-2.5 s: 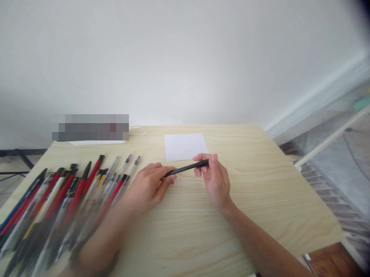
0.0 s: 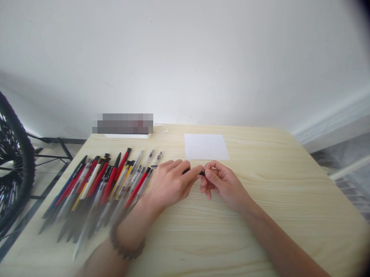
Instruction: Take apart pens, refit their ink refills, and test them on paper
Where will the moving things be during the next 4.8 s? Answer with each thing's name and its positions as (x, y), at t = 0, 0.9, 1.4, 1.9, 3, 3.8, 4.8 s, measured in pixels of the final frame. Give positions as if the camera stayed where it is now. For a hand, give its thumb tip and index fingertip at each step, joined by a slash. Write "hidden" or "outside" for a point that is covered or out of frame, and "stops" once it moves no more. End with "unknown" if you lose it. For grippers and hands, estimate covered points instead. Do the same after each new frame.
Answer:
black pen barrel: (185, 172) (181, 171) (177, 169) (175, 163) (176, 163) (180, 166) (179, 166)
left hand: (196, 176)/(201, 171) (199, 176)/(186, 175) (200, 177)/(188, 173) (195, 173)/(188, 169) (194, 171)/(192, 165) (195, 175)/(196, 169) (195, 176)/(196, 167)
right hand: (207, 172)/(206, 174) (207, 172)/(207, 175) (211, 171)/(211, 173) (203, 177)/(197, 173) (208, 169)/(206, 165) (208, 176)/(207, 172) (208, 179)/(202, 176)

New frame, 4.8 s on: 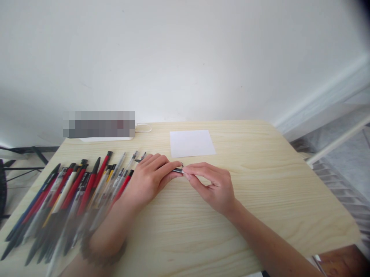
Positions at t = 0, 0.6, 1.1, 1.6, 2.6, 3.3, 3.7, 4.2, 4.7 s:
black pen barrel: (162, 166) (164, 168) (161, 167) (160, 165) (160, 165) (162, 167) (163, 168) (165, 172) (166, 180)
black pen clicker top with clip: (183, 168) (183, 168) (183, 168) (183, 168) (185, 169) (184, 172) (183, 174) (187, 181) (183, 196)
left hand: (179, 174)/(180, 165) (183, 180)/(185, 168) (181, 176)/(182, 165) (180, 172)/(180, 163) (177, 171)/(182, 162) (179, 174)/(184, 165) (181, 176)/(185, 169) (184, 183)/(186, 177) (192, 202)/(175, 196)
right hand: (191, 177)/(183, 174) (186, 179)/(187, 175) (195, 165)/(190, 163) (188, 176)/(185, 166) (192, 173)/(189, 170) (190, 177)/(187, 175) (190, 180)/(186, 179) (188, 189)/(192, 181) (187, 197)/(193, 195)

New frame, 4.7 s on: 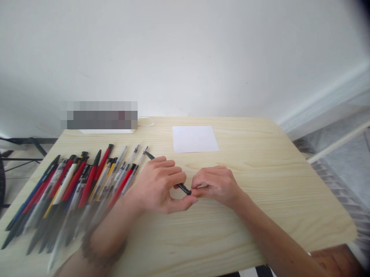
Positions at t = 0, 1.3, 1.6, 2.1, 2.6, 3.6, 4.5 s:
black pen barrel: (169, 175) (181, 192) (181, 190) (164, 172) (163, 169) (171, 165) (170, 172)
black pen clicker top with clip: (187, 191) (202, 222) (201, 218) (185, 181) (185, 173) (197, 163) (195, 171)
left hand: (195, 197)/(178, 191) (207, 219)/(190, 218) (209, 215)/(192, 213) (194, 182)/(181, 181) (192, 176)/(186, 175) (186, 169)/(182, 164) (187, 175)/(194, 170)
right hand: (190, 193)/(196, 190) (190, 165)/(179, 166) (188, 168)/(180, 167) (189, 179)/(189, 184) (190, 173)/(187, 177) (202, 160)/(196, 164) (201, 168)/(194, 170)

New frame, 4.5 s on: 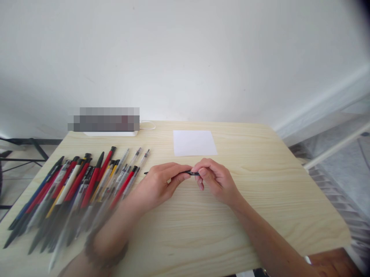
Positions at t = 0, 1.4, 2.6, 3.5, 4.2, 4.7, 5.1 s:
black pen barrel: (171, 174) (171, 182) (194, 176) (205, 157) (191, 156) (191, 159) (191, 161)
black pen clicker top with clip: (195, 174) (193, 187) (221, 176) (227, 145) (211, 142) stops
left hand: (187, 177)/(194, 173) (191, 190)/(201, 191) (213, 177)/(220, 175) (167, 146)/(170, 138) (187, 164)/(188, 168) (188, 167)/(192, 165) (188, 168)/(191, 171)
right hand: (200, 171)/(194, 173) (194, 189)/(195, 181) (225, 163)/(189, 169) (233, 134)/(216, 153) (214, 133)/(209, 154) stops

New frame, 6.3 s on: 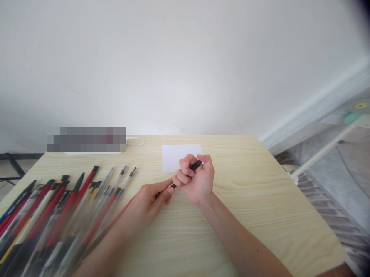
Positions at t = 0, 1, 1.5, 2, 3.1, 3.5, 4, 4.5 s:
black pen barrel: (177, 182) (180, 179) (178, 179) (179, 175) (170, 174) (167, 171) (167, 172) (161, 165)
black pen clicker top with clip: (197, 165) (206, 158) (204, 159) hidden (195, 156) (190, 161) (199, 156) (201, 155)
small white pen mechanism piece: hidden (204, 158) (200, 158) (195, 153) hidden hidden (191, 155) (190, 154)
left hand: (175, 188)/(171, 202) (175, 185)/(179, 196) (174, 185)/(180, 192) (173, 184)/(175, 195) (171, 182)/(173, 187) (168, 180)/(170, 178) (166, 179)/(165, 174) (160, 174)/(160, 166)
right hand: (197, 155)/(191, 167) (216, 144)/(196, 169) (215, 144)/(198, 165) (203, 148)/(186, 159) (187, 153)/(184, 159) (184, 159)/(177, 151) (192, 152)/(185, 157) (192, 152)/(190, 152)

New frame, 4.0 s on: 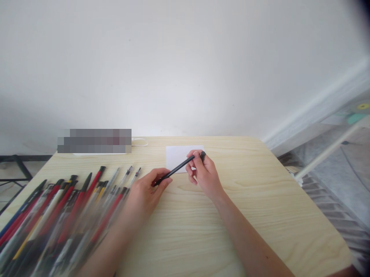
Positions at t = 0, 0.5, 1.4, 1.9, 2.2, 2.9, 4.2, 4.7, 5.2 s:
black pen barrel: (172, 172) (165, 166) (169, 170) (168, 169) (168, 170) (166, 174) (163, 179) stops
black pen clicker top with clip: (202, 156) (205, 155) (205, 155) (204, 156) (205, 156) (209, 153) (181, 171) (183, 171) (180, 167)
small white pen mechanism piece: (195, 155) (193, 155) (194, 158) (193, 160) (193, 159) (196, 153) (173, 179) (171, 174) (169, 173)
left hand: (170, 179)/(170, 174) (165, 174)/(164, 166) (165, 176)/(165, 171) (164, 175)/(164, 170) (164, 175)/(164, 171) (163, 178)/(164, 173) (172, 181)/(173, 180) (169, 179)/(168, 175) (167, 177)/(169, 172)
right hand: (196, 152)/(189, 157) (196, 152)/(193, 152) (198, 151)/(194, 155) (196, 153)/(192, 159) (196, 154)/(192, 160) (200, 150)/(197, 152) (174, 173)/(175, 178) (182, 164)/(181, 177) (183, 163)/(178, 173)

